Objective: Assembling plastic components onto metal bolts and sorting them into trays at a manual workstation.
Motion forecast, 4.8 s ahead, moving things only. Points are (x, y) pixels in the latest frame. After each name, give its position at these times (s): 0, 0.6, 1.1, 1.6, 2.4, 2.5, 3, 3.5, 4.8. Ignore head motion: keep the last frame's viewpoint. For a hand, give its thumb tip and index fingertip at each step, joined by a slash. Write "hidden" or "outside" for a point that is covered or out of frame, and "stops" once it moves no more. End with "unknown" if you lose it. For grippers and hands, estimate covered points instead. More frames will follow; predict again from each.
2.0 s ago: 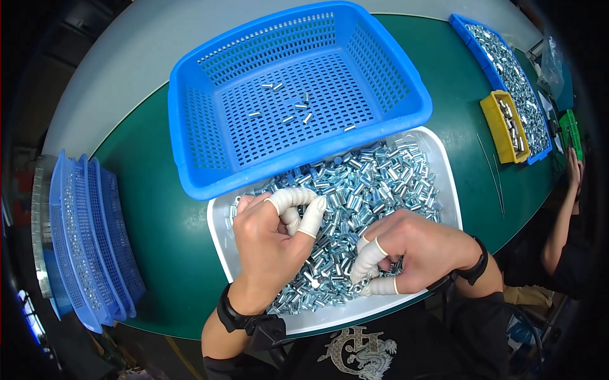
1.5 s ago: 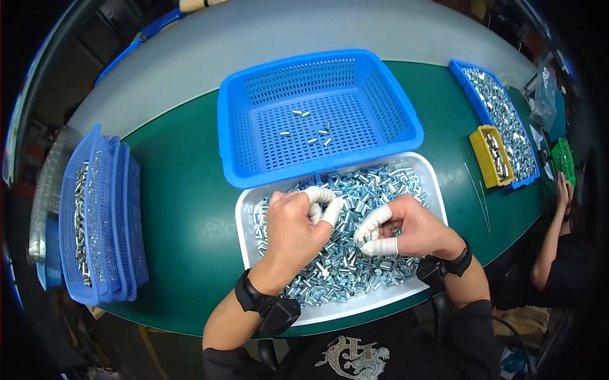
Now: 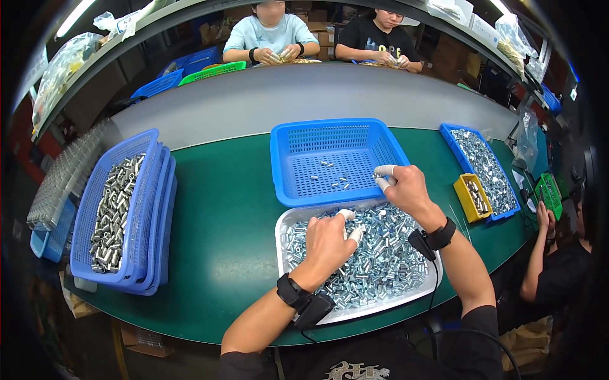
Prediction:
left hand: (358, 230)/(351, 220) (356, 235)/(346, 225) (350, 236)/(339, 227) (348, 237)/(338, 229) (348, 236)/(343, 230) (345, 235)/(343, 231) (333, 238)/(331, 234) (332, 245)/(327, 235) (357, 241)/(353, 237)
right hand: (379, 178)/(378, 168) (374, 241)/(371, 231) (377, 262)/(373, 248) (379, 268)/(378, 257) (379, 270)/(382, 261) (379, 271)/(381, 262) (368, 255)/(364, 248) (356, 236)/(352, 226) (364, 247)/(361, 235)

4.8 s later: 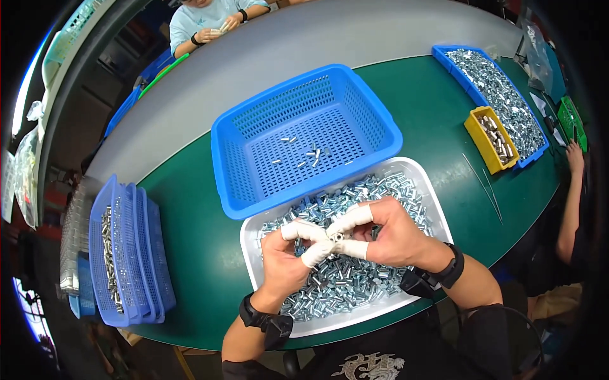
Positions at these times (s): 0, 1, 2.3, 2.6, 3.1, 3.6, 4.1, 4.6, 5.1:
small bunch of silver bolts: (337, 238) (346, 279) (347, 269) (350, 263) (348, 173) hidden hidden hidden hidden
left hand: (328, 242)/(323, 238) (326, 231)/(317, 219) (330, 231)/(325, 223) (330, 231)/(326, 223) (332, 226)/(327, 216) (319, 227)/(309, 219) (310, 225)/(299, 218) (314, 223)/(303, 217) (319, 218)/(311, 213)
right hand: (336, 251)/(329, 237) (350, 282)/(342, 273) (352, 276)/(346, 264) (354, 270)/(350, 258) (345, 185)/(344, 177) (341, 155)/(345, 148) (345, 232)/(344, 224) (338, 236)/(335, 227) (337, 231)/(336, 221)

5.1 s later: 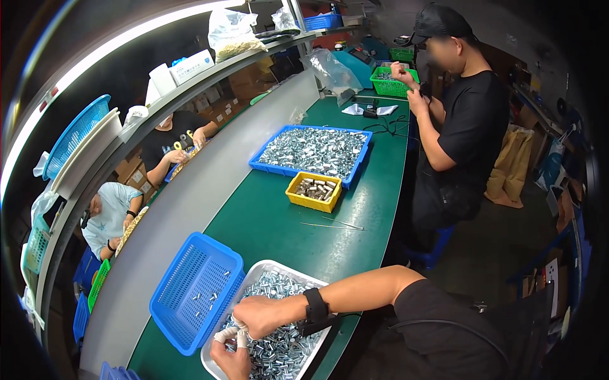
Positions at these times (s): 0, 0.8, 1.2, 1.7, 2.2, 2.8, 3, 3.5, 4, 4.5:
small bunch of silver bolts: hidden (230, 326) (226, 328) (230, 329) (279, 349) (318, 362) (320, 365) stops
left hand: (240, 330)/(235, 331) (223, 332)/(222, 328) (222, 334)/(219, 329) (227, 336)/(223, 331) (238, 335)/(238, 332) (238, 330)/(236, 328) stops
right hand: (256, 331)/(252, 326) (233, 331)/(234, 326) (231, 332)/(230, 328) (235, 334)/(231, 331) (282, 354)/(273, 351) (324, 362)/(310, 361) (325, 364)/(313, 363) stops

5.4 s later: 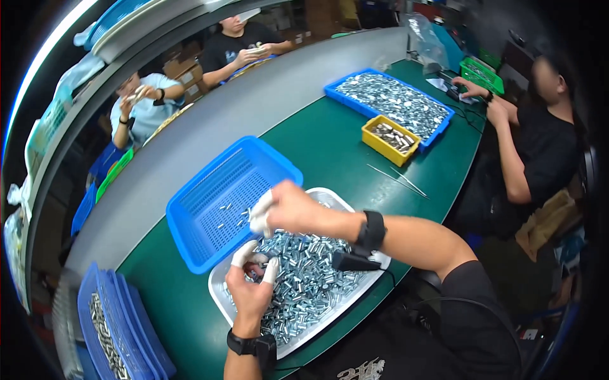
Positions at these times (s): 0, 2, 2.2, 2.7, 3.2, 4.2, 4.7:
short thin metal rod: (407, 181) (407, 181) (406, 175) (401, 175) (408, 201) (407, 203) (419, 194)
single silver bolt: hidden (371, 223) (368, 220) (370, 219) (371, 216) (381, 215) (392, 205)
left hand: (272, 260)/(260, 249) (369, 233)/(368, 222) (366, 229)/(364, 220) (369, 227)/(366, 217) (369, 223)/(366, 216) (378, 207)/(372, 224) (392, 199)/(383, 213)
right hand: (255, 226)/(253, 221) (410, 185)/(408, 182) (413, 184)/(410, 180) (411, 186)/(403, 178) (415, 216)/(409, 211) (415, 219)/(405, 213) (423, 211)/(417, 204)

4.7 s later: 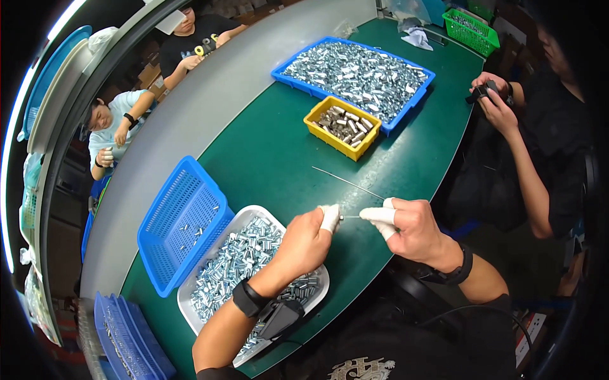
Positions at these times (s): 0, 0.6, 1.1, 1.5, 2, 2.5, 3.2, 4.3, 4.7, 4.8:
short thin metal rod: (355, 218) (388, 198) (396, 200) (370, 203) (351, 255) (340, 240) (350, 217) (358, 176) (368, 183) (368, 183)
single silver bolt: (340, 218) (342, 195) (339, 189) (326, 226) (318, 257) (326, 240) (337, 216) (319, 254) (310, 272) (305, 276)
left hand: (336, 212)/(330, 227) (342, 195)/(329, 206) (340, 199)/(326, 205) (323, 215)/(322, 229) (312, 249)/(320, 263) (326, 227)/(321, 247) (338, 208)/(327, 231) (335, 209)/(329, 223) (300, 271)/(317, 276) (293, 274)/(312, 276)
right hand: (379, 225)/(367, 218) (399, 205)/(391, 198) (411, 206)/(403, 200) (380, 211)/(377, 203) (369, 253)/(367, 248) (364, 244)/(354, 235) (372, 217)/(361, 211) (372, 184)/(368, 174) (332, 272)/(322, 253) (318, 285)/(307, 266)

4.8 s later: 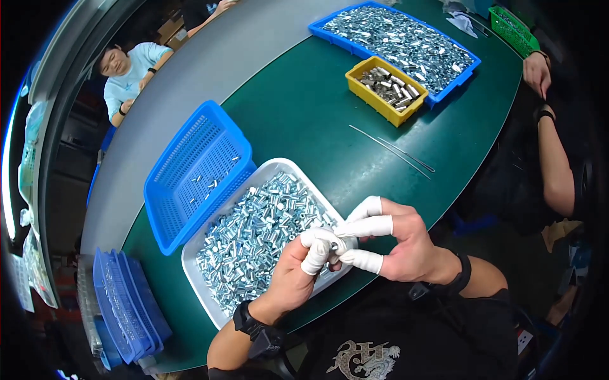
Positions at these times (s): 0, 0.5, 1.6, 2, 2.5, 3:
single silver bolt: (335, 246) (314, 269) (338, 299) (337, 298) (342, 296) (275, 174)
left hand: (322, 243)/(342, 247) (305, 267)/(322, 276) (328, 299)/(336, 302) (328, 300)/(336, 301) (330, 298)/(337, 302) (343, 288)/(356, 280)
right hand: (348, 259)/(340, 235) (315, 274)/(308, 263) (341, 301)/(341, 289) (341, 298)/(342, 287) (342, 298)/(339, 286) (278, 190)/(278, 181)

